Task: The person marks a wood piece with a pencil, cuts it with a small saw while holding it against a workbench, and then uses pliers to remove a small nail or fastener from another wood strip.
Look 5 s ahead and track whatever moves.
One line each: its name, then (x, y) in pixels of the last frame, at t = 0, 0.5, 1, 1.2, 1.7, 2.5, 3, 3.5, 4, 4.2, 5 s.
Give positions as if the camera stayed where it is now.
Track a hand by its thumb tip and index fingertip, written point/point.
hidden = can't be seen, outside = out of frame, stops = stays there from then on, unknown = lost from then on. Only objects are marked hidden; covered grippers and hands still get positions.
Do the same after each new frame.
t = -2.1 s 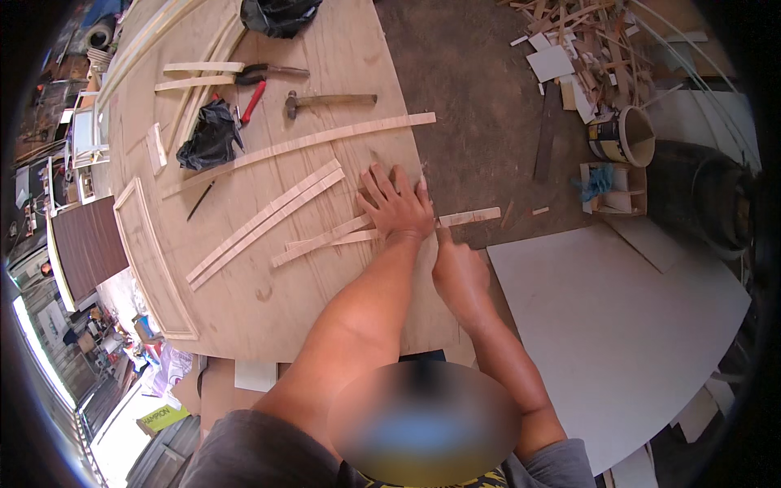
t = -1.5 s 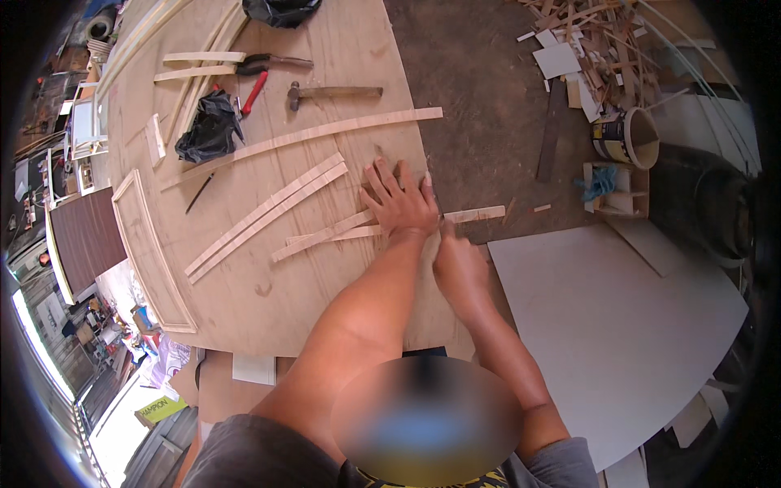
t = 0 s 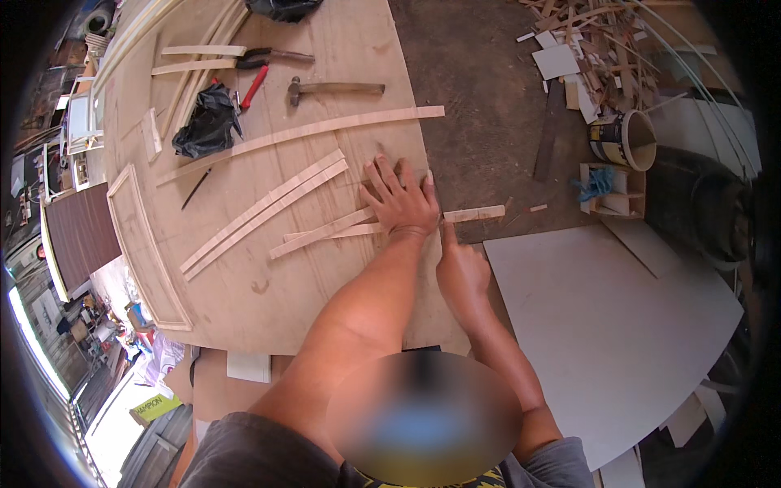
right hand: (452, 261)/(451, 222) (450, 258)/(449, 224) (448, 248)/(449, 219) (446, 247)/(448, 218) (446, 245)/(447, 211) (447, 241)/(447, 211) (442, 253)/(448, 221) (444, 256)/(450, 223) (444, 257)/(447, 226) (444, 258)/(449, 223) (452, 281)/(456, 248)

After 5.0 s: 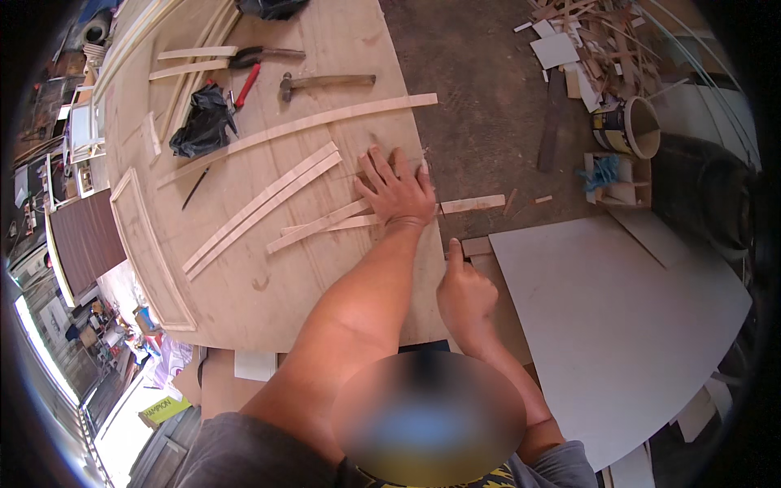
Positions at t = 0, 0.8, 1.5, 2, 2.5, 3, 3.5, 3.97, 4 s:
thin reddish hacksaw blade: (444, 220) (440, 206) (439, 207) (439, 212) (439, 217) (439, 207) stops
right hand: (453, 273)/(457, 239) (443, 246)/(448, 212) (442, 247)/(446, 213) (444, 251)/(446, 220) (443, 258)/(448, 224) (444, 246)/(446, 215) stops

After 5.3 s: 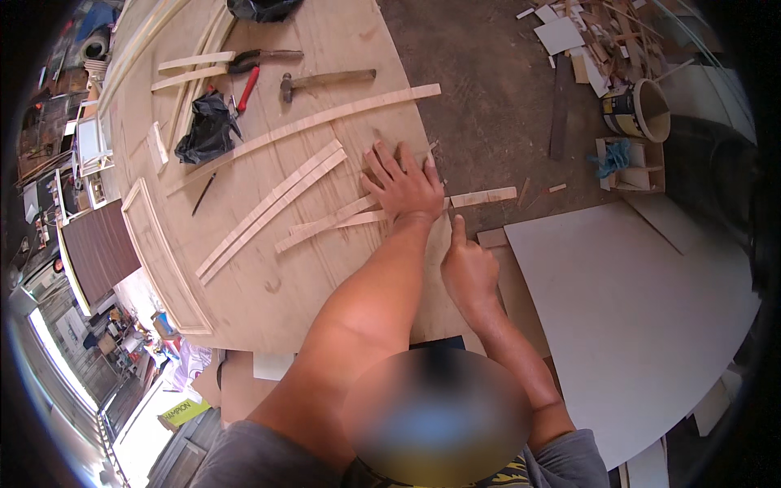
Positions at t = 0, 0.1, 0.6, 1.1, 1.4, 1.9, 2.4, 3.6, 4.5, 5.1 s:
right hand: (451, 248)/(459, 215) (452, 235)/(457, 202) (458, 239)/(460, 211) (455, 238)/(459, 208) (452, 243)/(458, 209) (454, 250)/(457, 216) (453, 231)/(459, 209) (453, 235)/(455, 240) (447, 233)/(451, 238) (450, 244)/(454, 213)

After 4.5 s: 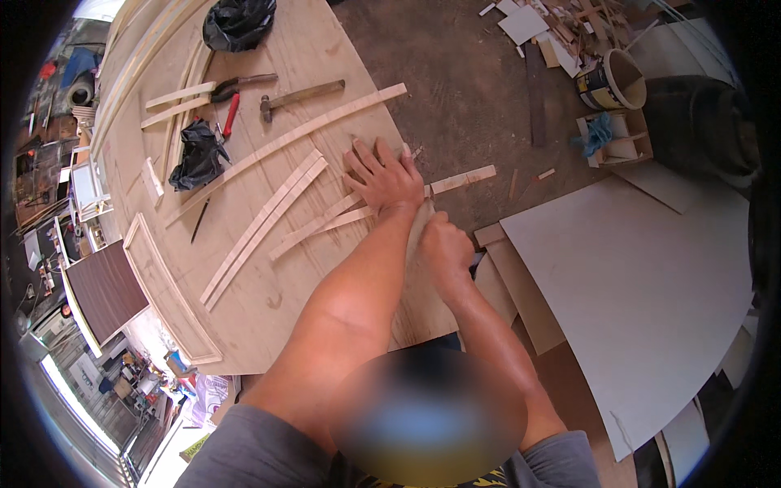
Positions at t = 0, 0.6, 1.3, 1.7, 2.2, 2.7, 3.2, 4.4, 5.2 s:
right hand: (436, 228)/(441, 232) (440, 238)/(439, 207) (434, 220)/(439, 203) stops

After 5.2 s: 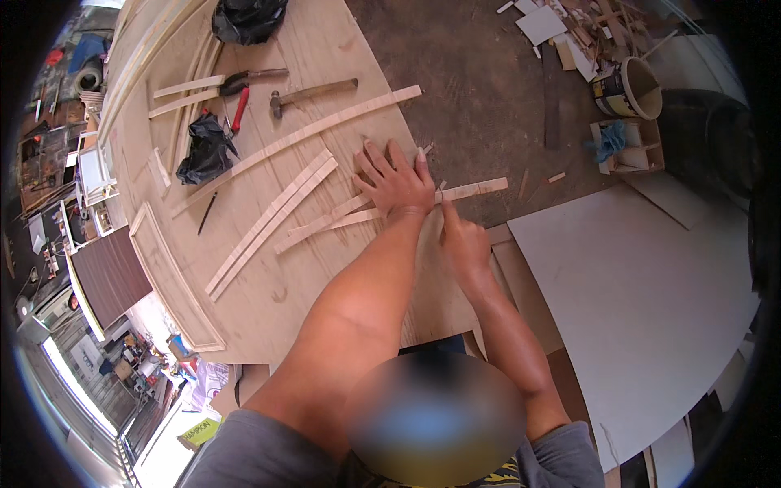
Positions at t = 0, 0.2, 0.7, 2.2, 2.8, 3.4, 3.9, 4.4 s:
short light wood strip: (397, 209) (397, 207) hidden (353, 223) (249, 280) (243, 278) (237, 266) (224, 256)
thin reddish hacksaw blade: (442, 195) (443, 194) (444, 199) (466, 204) (288, 271) (266, 282) stops
red-handled snips: (237, 121) (237, 121) (237, 121) (237, 121) (237, 121) (237, 121) (237, 121) (258, 109)
open black plastic bag: (206, 151) (206, 151) (206, 151) (206, 151) (206, 151) (206, 151) (204, 159) (234, 148)
right hand: (449, 231)/(448, 203) (446, 229)/(445, 199) (446, 234)/(447, 205) (491, 244)/(481, 242) (348, 248)/(352, 251) (287, 193)/(285, 170) (247, 138)/(238, 124) (271, 108)/(253, 101)

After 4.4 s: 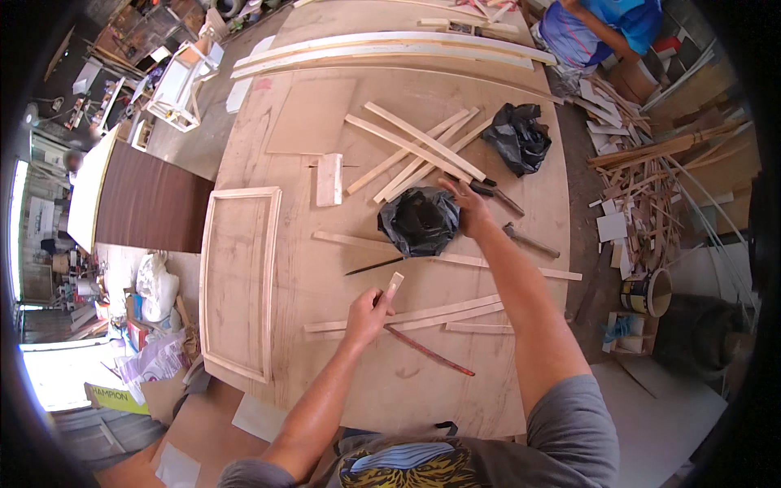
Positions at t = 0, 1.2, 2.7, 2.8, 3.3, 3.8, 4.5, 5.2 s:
short light wood strip: (375, 312) (399, 426) (567, 394) (569, 393) (554, 421) (525, 427) (506, 421) (383, 366)
red-handled snips: (464, 210) (518, 419) (625, 403) (625, 394) (625, 426) (601, 437) (584, 439) (494, 366)
left hand: (391, 292)/(386, 305) (471, 396)/(451, 391) (619, 383)/(599, 380) (620, 380)/(599, 378) (604, 403)/(585, 402) (570, 417)/(553, 412) (553, 414)/(538, 403) (423, 364)/(425, 349)
right hand: (456, 210)/(445, 192) (514, 404)/(542, 383) (609, 397)/(617, 394) (606, 395)/(616, 388) (604, 414)/(629, 404) (588, 418)/(610, 412) (574, 419)/(585, 412) (489, 367)/(500, 350)

